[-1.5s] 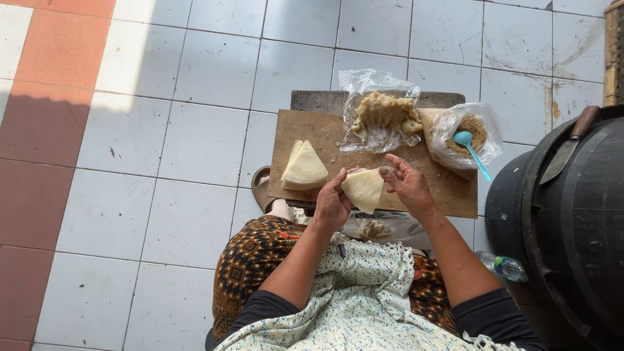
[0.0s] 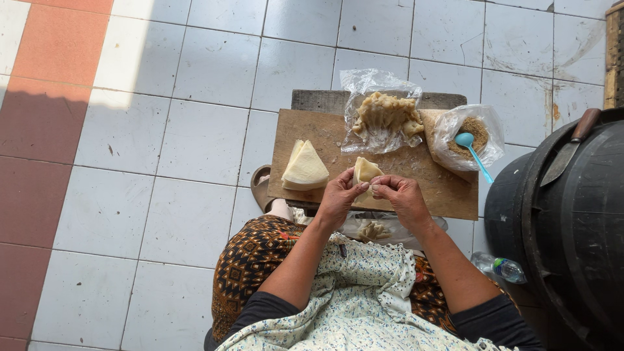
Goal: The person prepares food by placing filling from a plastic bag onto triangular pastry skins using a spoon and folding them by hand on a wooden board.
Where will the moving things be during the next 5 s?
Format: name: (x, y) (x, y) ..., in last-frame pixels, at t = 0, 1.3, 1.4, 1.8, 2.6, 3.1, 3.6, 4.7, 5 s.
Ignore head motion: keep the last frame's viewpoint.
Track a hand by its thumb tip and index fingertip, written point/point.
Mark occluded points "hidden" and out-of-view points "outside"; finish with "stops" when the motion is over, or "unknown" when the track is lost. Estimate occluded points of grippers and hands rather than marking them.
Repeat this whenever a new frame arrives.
small stack of triangular pastry skins: (366, 174) (368, 175) (366, 175) (366, 177) (367, 181) (364, 180) (362, 181) (331, 164) (351, 174)
left hand: (366, 185)/(367, 169) (368, 187)/(367, 167) (370, 186)/(368, 167) (363, 180)/(367, 170) (362, 183)/(366, 171) (361, 181)/(363, 170) (364, 183)/(361, 171) (325, 159)/(322, 151) (347, 168)/(347, 162)
right hand: (377, 186)/(374, 184) (373, 183)/(374, 178) (368, 184)/(370, 179) (375, 184)/(372, 180) (377, 183)/(373, 183) (389, 175)/(385, 176) (373, 184)/(373, 176) (376, 204)/(367, 203) (378, 186)/(377, 178)

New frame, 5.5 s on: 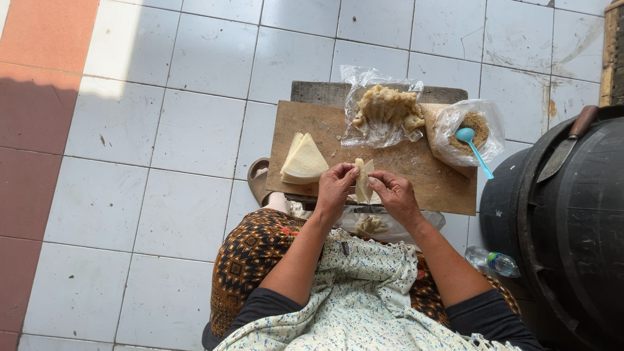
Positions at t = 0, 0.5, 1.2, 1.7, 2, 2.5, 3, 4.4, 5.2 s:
small stack of triangular pastry skins: (363, 179) (364, 182) (340, 167) (365, 174) (362, 180) (337, 164) (317, 153) (310, 161) (310, 161)
triangular pastry skin: hidden hidden (390, 168) (394, 169) (394, 169) (394, 169) (394, 169) (376, 169) (408, 166)
triangular pastry skin: hidden hidden hidden hidden (375, 177) (433, 153) (414, 175) (424, 178) (424, 178)
left hand: (356, 169)/(359, 171) (359, 171)/(361, 173) (328, 159)/(331, 159) (357, 169)/(363, 172) (354, 168)/(360, 171) (321, 156)/(327, 158) (297, 148)/(303, 145) (373, 181)/(375, 179) (341, 164)/(345, 164)
right hand: (371, 181)/(368, 176) (373, 180)/(370, 174) (400, 185)/(394, 179) (365, 192)/(372, 179) (377, 182)/(373, 178) (434, 161)/(434, 155) (413, 182)/(413, 174) (379, 185)/(379, 176) (432, 165)/(430, 159)

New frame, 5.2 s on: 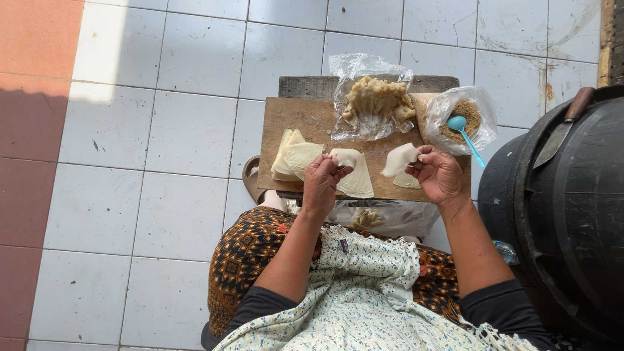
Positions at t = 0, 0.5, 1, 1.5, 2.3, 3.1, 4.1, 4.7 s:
triangular pastry skin: (357, 180) (357, 180) (357, 180) (357, 180) (361, 171) (363, 174) (381, 161) (347, 166)
triangular pastry skin: (399, 159) (385, 161) stops
triangular pastry skin: (344, 158) (336, 156) (375, 171) (410, 170) (419, 170) stops
triangular pastry skin: hidden hidden hidden hidden hidden hidden (363, 174) (323, 147)
left hand: (332, 160)/(337, 159) (325, 156)/(328, 157) (352, 176)/(356, 181) (337, 184)/(334, 178) (356, 177)/(357, 173) (367, 180)/(362, 168) (351, 170)/(350, 166) (312, 152)/(310, 150)
right hand: (425, 156)/(423, 150) (383, 182)/(378, 164) (385, 169)/(385, 154) (418, 166)/(418, 151) (364, 185)/(365, 178) (369, 180)/(364, 178) (392, 166)/(385, 163) (351, 186)/(353, 182)

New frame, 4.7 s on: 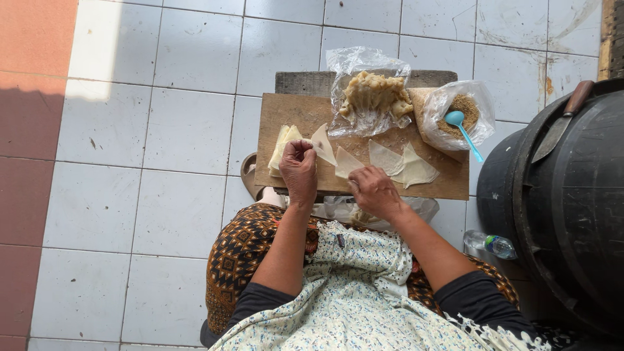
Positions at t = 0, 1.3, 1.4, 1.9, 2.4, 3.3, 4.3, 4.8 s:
triangular pastry skin: (323, 144) (351, 171) (351, 171) (340, 164) stops
left hand: (312, 149)/(311, 147) (327, 173)/(322, 174) (324, 176)/(320, 173) (340, 183)/(346, 175) (341, 182)/(351, 169) (340, 179)/(339, 163) (370, 191)/(373, 170) (365, 187)/(370, 171)
right hand: (351, 183)/(353, 179) (362, 167)/(360, 151) (362, 168)/(358, 154) (378, 148)/(370, 128) (367, 126)/(353, 105) (366, 158)/(343, 144) (381, 165)/(367, 142) (384, 163)/(367, 144)

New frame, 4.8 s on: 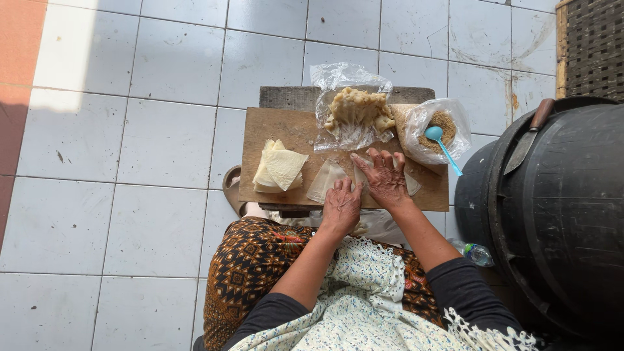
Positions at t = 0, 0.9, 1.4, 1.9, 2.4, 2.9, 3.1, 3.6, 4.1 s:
triangular pastry skin: (410, 182) (394, 179) (386, 176) (392, 177) (391, 176) (396, 178) (396, 178) (393, 182) (391, 180)
left hand: (355, 200)/(360, 184) (371, 205)/(375, 185) (384, 209)/(388, 188) (374, 206)/(388, 188) (375, 205)/(389, 187) (376, 202)/(386, 190) (379, 202)/(388, 189) stops
right hand: (373, 176)/(357, 158) (413, 179)/(394, 166) (393, 176)/(394, 150) (398, 193)/(389, 178) (405, 184)/(392, 159) (432, 196)/(422, 175) (412, 193)/(415, 176) (410, 203)/(414, 190) (397, 187)/(395, 167)

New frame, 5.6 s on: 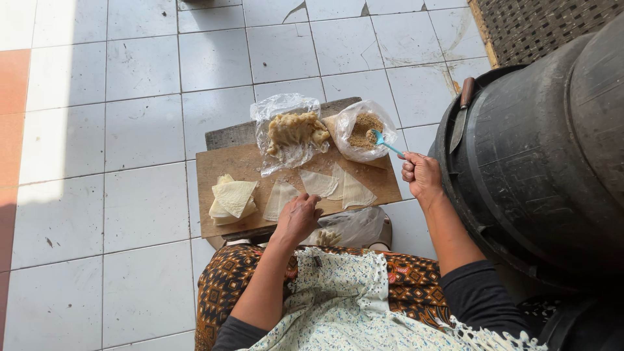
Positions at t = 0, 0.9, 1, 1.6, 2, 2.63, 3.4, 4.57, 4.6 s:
blue plastic spoon: (387, 145) (371, 188) (371, 188) (373, 188) (371, 188) (376, 184) (331, 187) (371, 150) (364, 155)
left hand: (321, 211)/(318, 199) (316, 213)/(311, 200) (316, 213)/(312, 200) (317, 213)/(312, 200) (316, 215)/(311, 201) (313, 214)/(308, 201) (305, 218)/(298, 207) (284, 217)/(276, 204) (282, 215)/(275, 204)
right hand: (406, 154)/(402, 156) (389, 187)/(387, 183) (390, 187)/(388, 183) (394, 186)/(392, 183) (392, 187)/(390, 184) (398, 181)/(395, 181) (351, 190)/(350, 184) (396, 159)/(392, 157) (392, 162)/(388, 160)

